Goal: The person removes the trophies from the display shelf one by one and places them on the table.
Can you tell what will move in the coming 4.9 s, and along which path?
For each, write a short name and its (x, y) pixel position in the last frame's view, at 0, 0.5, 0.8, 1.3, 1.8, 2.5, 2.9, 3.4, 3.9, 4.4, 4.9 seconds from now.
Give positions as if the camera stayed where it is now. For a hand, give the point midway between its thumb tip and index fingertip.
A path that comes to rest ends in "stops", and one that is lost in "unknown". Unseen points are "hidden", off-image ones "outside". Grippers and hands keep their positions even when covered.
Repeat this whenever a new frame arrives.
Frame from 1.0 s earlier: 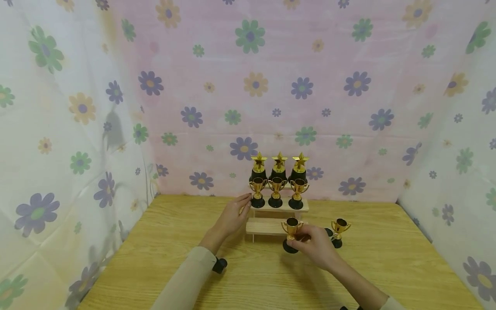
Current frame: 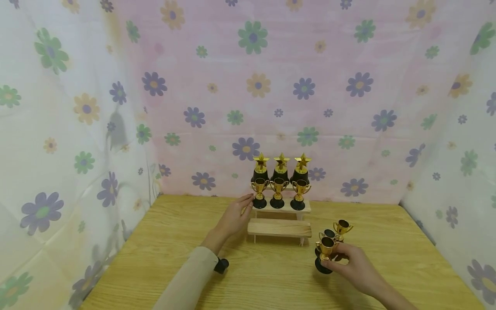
small gold cup trophy: (325, 255) (341, 255) (348, 251) (352, 248) (355, 249) (356, 250) (360, 246) stops
right hand: (315, 258) (332, 260) (340, 257) (345, 254) (346, 254) (347, 254) (355, 257) (357, 267) (336, 260) (311, 239) (299, 225)

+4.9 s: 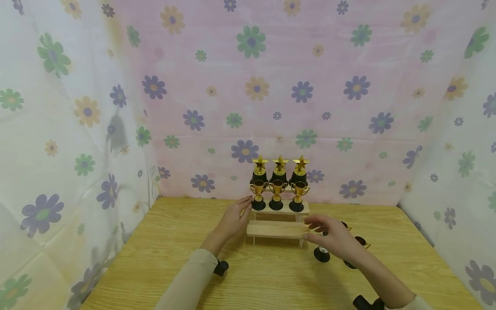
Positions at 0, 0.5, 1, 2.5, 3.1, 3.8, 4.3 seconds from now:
right hand: (298, 227) (299, 207) (297, 201) (290, 201) (290, 201) (291, 202) (294, 205)

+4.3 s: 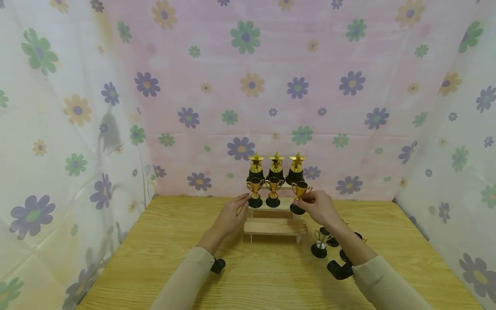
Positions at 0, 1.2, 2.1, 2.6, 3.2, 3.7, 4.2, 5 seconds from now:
small gold cup trophy: (300, 197) (307, 204) (305, 210) (299, 215) (288, 222) (277, 227) (266, 232) (251, 238)
right hand: (291, 202) (297, 210) (295, 217) (290, 221) (279, 228) (268, 233) (257, 237) (243, 242)

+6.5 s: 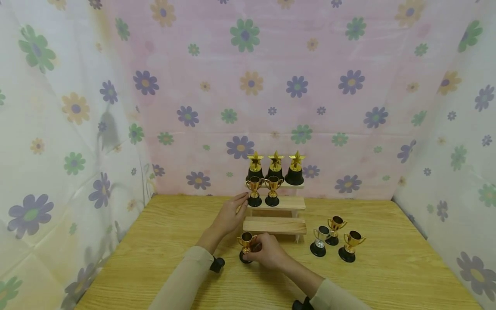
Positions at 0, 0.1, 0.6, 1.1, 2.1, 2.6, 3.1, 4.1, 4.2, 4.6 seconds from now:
right hand: (239, 254) (240, 254) (253, 248) (262, 241) (274, 224) (279, 206) (275, 197) (265, 195) stops

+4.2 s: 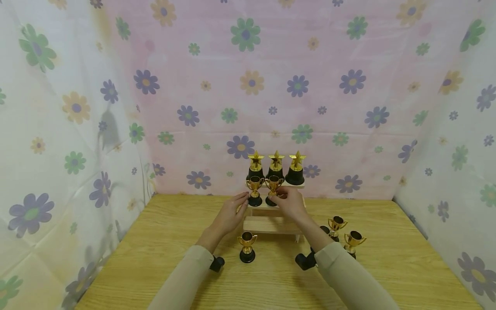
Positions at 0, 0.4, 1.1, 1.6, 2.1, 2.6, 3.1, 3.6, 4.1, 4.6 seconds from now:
small gold cup trophy: (273, 190) (273, 191) (274, 191) (274, 193) (276, 197) (278, 203) (280, 209) (281, 215) (280, 222) (275, 234)
right hand: (266, 195) (265, 195) (266, 195) (267, 197) (269, 202) (271, 208) (273, 213) (273, 220) (272, 227) (268, 239)

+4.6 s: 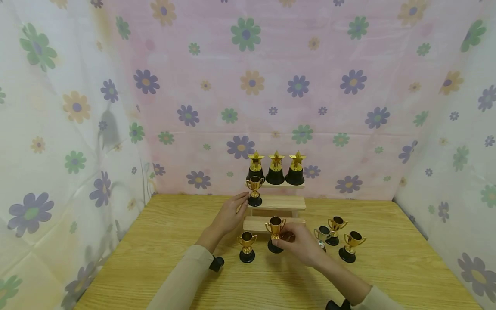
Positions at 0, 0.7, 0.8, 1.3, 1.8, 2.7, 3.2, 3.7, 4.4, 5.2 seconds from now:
small gold cup trophy: (275, 234) (265, 245) (263, 246) (254, 252) (247, 258) (238, 265) stops
right hand: (268, 239) (258, 248) (256, 250) (248, 257) (239, 264) (232, 271) (231, 273) (237, 271) (252, 256) (262, 239)

